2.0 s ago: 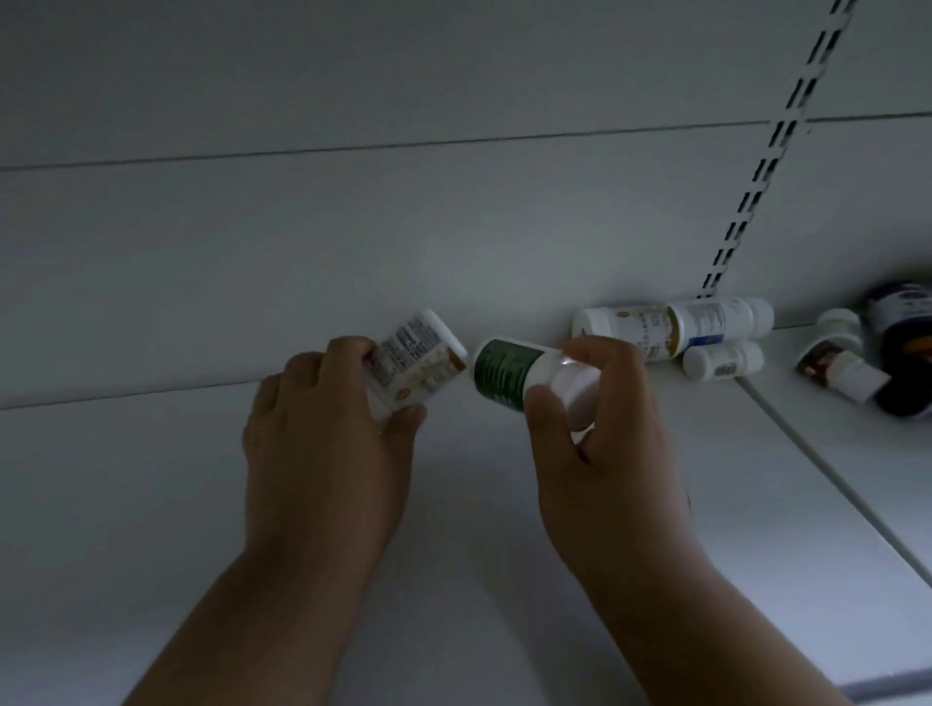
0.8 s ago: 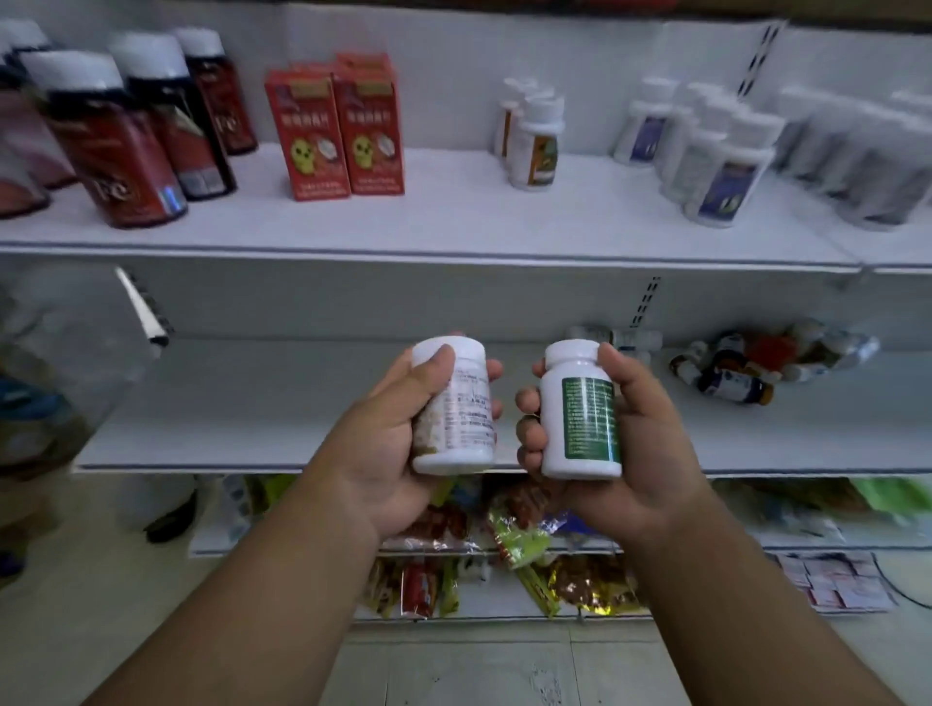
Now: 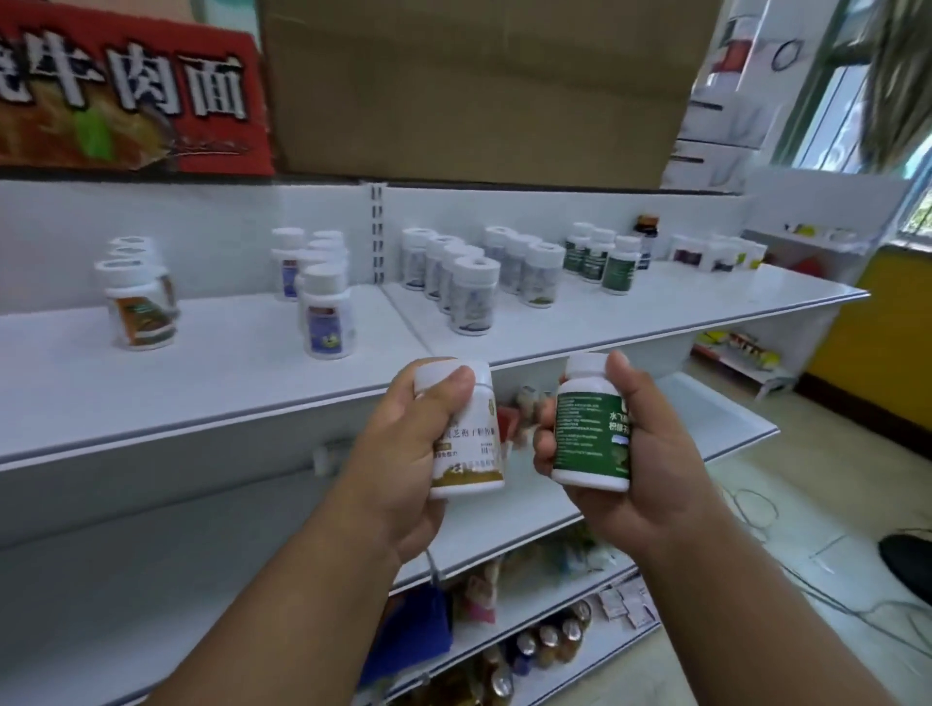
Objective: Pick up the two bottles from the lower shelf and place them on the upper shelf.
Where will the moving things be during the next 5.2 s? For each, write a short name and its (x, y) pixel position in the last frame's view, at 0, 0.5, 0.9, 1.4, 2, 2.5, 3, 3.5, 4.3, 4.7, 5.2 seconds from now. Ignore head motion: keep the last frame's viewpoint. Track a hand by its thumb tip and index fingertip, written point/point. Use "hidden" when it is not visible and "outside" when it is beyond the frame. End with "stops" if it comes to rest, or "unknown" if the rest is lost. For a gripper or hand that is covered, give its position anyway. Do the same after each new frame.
white jar with gold-trimmed label: (460, 428) (604, 294) (573, 284) stops
white bottle with green label: (593, 424) (695, 304) (648, 270) (671, 263) (644, 270) stops
purple bottle with copper cap: (474, 463) (474, 463) (474, 463) (474, 463) (474, 463) (474, 463) (473, 462) (491, 454) (591, 501) (675, 454) (785, 322)
small white bottle with maroon label: (435, 459) (435, 459) (435, 459) (435, 459) (435, 459) (435, 459) (435, 452) (437, 463) (543, 514) (626, 478) (729, 340)
left hand: (472, 386)/(476, 378) (625, 261)/(613, 245) (586, 282)/(577, 250) (700, 269)/(672, 250) (668, 343)/(664, 327) (535, 496)/(521, 476) (466, 479)/(457, 452) (448, 460)/(444, 447) (555, 513)/(539, 498) (620, 447)/(627, 448) (714, 312)/(727, 316)
right hand: (597, 350)/(554, 391) (726, 256)/(676, 276) (659, 225)/(634, 241) (686, 238)/(671, 232) (687, 288)/(683, 267) (561, 461)/(553, 435) (474, 477)/(470, 443) (490, 457)/(490, 440) (585, 457)/(559, 484) (677, 402)/(639, 433) (809, 266)/(763, 294)

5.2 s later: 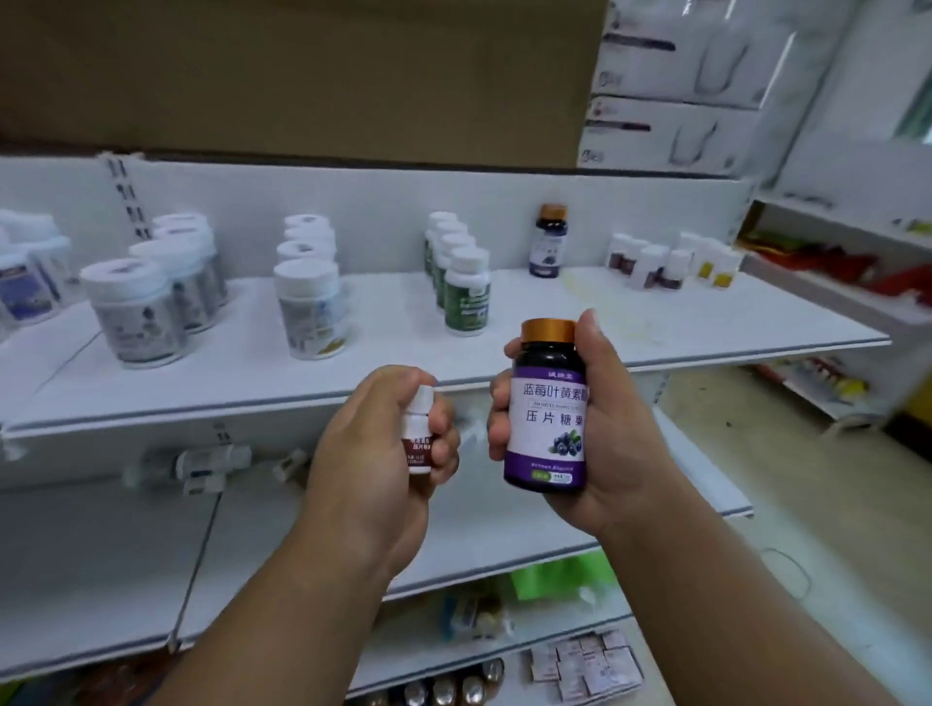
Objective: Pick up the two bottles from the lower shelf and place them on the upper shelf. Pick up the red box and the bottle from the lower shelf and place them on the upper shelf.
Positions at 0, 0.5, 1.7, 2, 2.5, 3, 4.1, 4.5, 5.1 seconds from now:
purple bottle with copper cap: (548, 406) (637, 278) (575, 244) stops
small white bottle with maroon label: (418, 431) (557, 293) (650, 271) stops
purple bottle with copper cap: (319, 460) (319, 460) (319, 460) (319, 460) (319, 460) (319, 460) (319, 460) (319, 460) (284, 487)
red box with yellow chick: (362, 448) (362, 448) (362, 448) (362, 448) (362, 448) (362, 448) (362, 448) (357, 452) (351, 474)
left hand: (422, 377)/(431, 387) (568, 249)/(581, 259) (673, 260)/(666, 249) (680, 276)/(664, 247) (685, 345)/(657, 326) (461, 568)/(423, 530) (296, 542)/(290, 518) (314, 492)/(285, 462) (294, 487)/(280, 474)
right hand: (575, 315)/(502, 355) (655, 217)/(617, 246) (698, 241)/(682, 212) (712, 250)/(692, 221) (714, 281)/(690, 238) (491, 500)/(459, 447) (318, 509)/(336, 461) (337, 478)/(356, 432) (322, 489)/(352, 471)

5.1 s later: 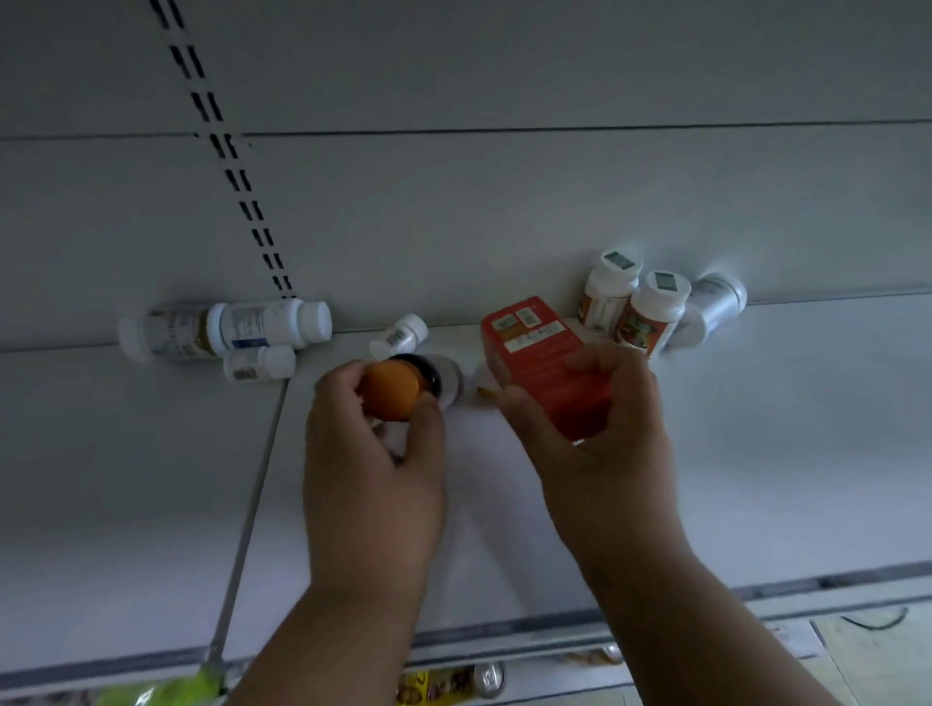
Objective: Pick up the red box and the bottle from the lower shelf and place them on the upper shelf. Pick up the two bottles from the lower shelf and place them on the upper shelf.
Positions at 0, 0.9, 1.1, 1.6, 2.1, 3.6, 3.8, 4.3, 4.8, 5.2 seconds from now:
purple bottle with copper cap: (409, 384) hidden hidden hidden outside hidden hidden hidden hidden hidden

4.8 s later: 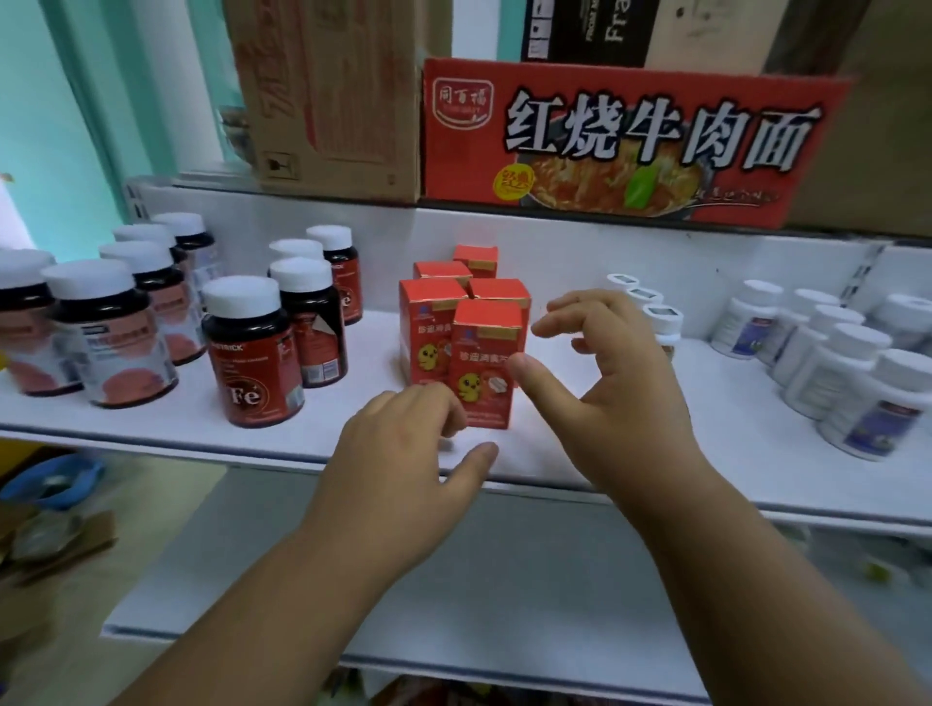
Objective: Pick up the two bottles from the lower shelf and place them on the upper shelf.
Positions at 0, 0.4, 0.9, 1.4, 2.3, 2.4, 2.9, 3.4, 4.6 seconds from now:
white jar with gold-trimmed label: (677, 515) (677, 515) (677, 515) (677, 515) (702, 548) (713, 569) outside outside outside
small white bottle with yellow label: (725, 541) (725, 541) (725, 541) (725, 541) (755, 567) (768, 581) outside outside outside
left hand: (499, 443)/(466, 434) (794, 686)/(751, 632) outside/(868, 644) (744, 614)/(724, 579) (723, 576)/(697, 540) (753, 591)/(716, 557) (900, 687)/(881, 668) outside outside
right hand: (510, 356)/(534, 329) (875, 592)/(883, 537) outside (760, 588)/(764, 558) (759, 571)/(763, 558) (782, 580)/(786, 571) outside outside outside

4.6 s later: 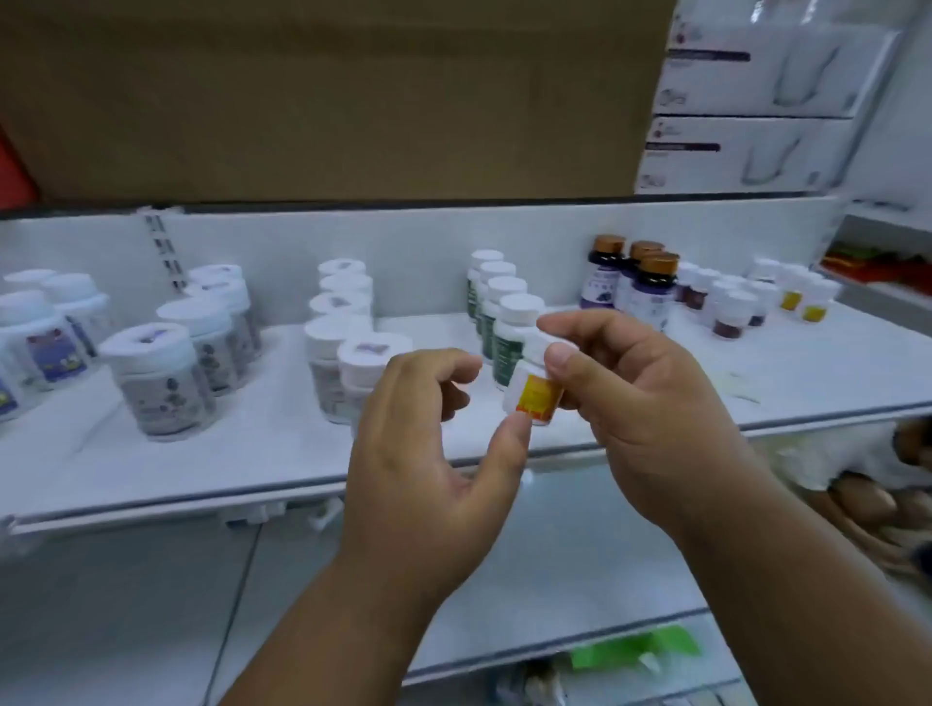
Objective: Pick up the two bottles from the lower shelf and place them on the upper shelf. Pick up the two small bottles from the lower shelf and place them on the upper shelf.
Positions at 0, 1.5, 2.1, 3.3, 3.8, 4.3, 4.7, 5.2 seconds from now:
small white bottle with yellow label: (537, 380) (831, 309) stops
small white bottle with yellow label: hidden hidden hidden (407, 531) (396, 549) (459, 666) (761, 553) outside
small white bottle with yellow label: hidden hidden hidden (441, 524) (447, 542) (541, 639) (902, 581) outside
left hand: (512, 410)/(479, 366) (876, 356)/(836, 321) (608, 616)/(559, 562) (394, 558)/(408, 514) (406, 550)/(401, 530) (460, 617)/(475, 621) (754, 505)/(793, 516) outside
right hand: (544, 348)/(536, 329) (856, 300)/(860, 284) (661, 518)/(638, 467) (438, 534)/(434, 508) (446, 529)/(440, 518) (524, 580)/(511, 607) (859, 520)/(871, 549) outside

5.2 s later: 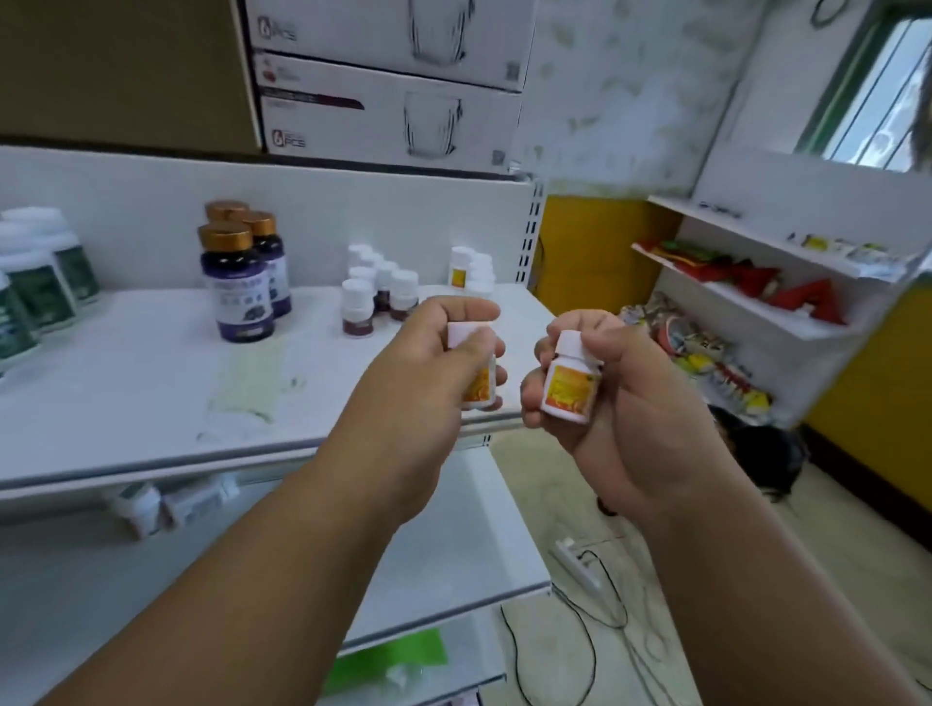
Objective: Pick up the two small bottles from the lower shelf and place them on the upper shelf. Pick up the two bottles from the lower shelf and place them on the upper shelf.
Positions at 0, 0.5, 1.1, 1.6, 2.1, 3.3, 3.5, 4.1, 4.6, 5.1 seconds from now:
small white bottle with yellow label: (472, 365) (483, 317) stops
small white bottle with yellow label: (571, 377) (527, 305) (516, 314) stops
white bottle with orange and green label: (144, 511) (144, 511) (144, 511) (144, 511) (144, 511) (102, 545) (28, 632) outside (361, 658) (414, 444)
white jar with grey label: (201, 496) (201, 496) (201, 496) (201, 496) (201, 496) (165, 536) (143, 599) outside (525, 648) (544, 429)
left hand: (480, 326)/(510, 315) (504, 319)/(498, 291) (505, 374)/(499, 353) outside outside/(13, 667) (113, 553)/(84, 551) (51, 631)/(47, 618) outside (346, 577)/(412, 605) (416, 360)/(449, 378)
right hand: (570, 337)/(546, 338) (518, 300)/(525, 278) (533, 328)/(527, 310) outside/(154, 647) (86, 651)/(114, 584) (124, 571)/(173, 512) (103, 637)/(165, 563) outside/(224, 681) (549, 584)/(471, 596) (591, 359)/(501, 353)

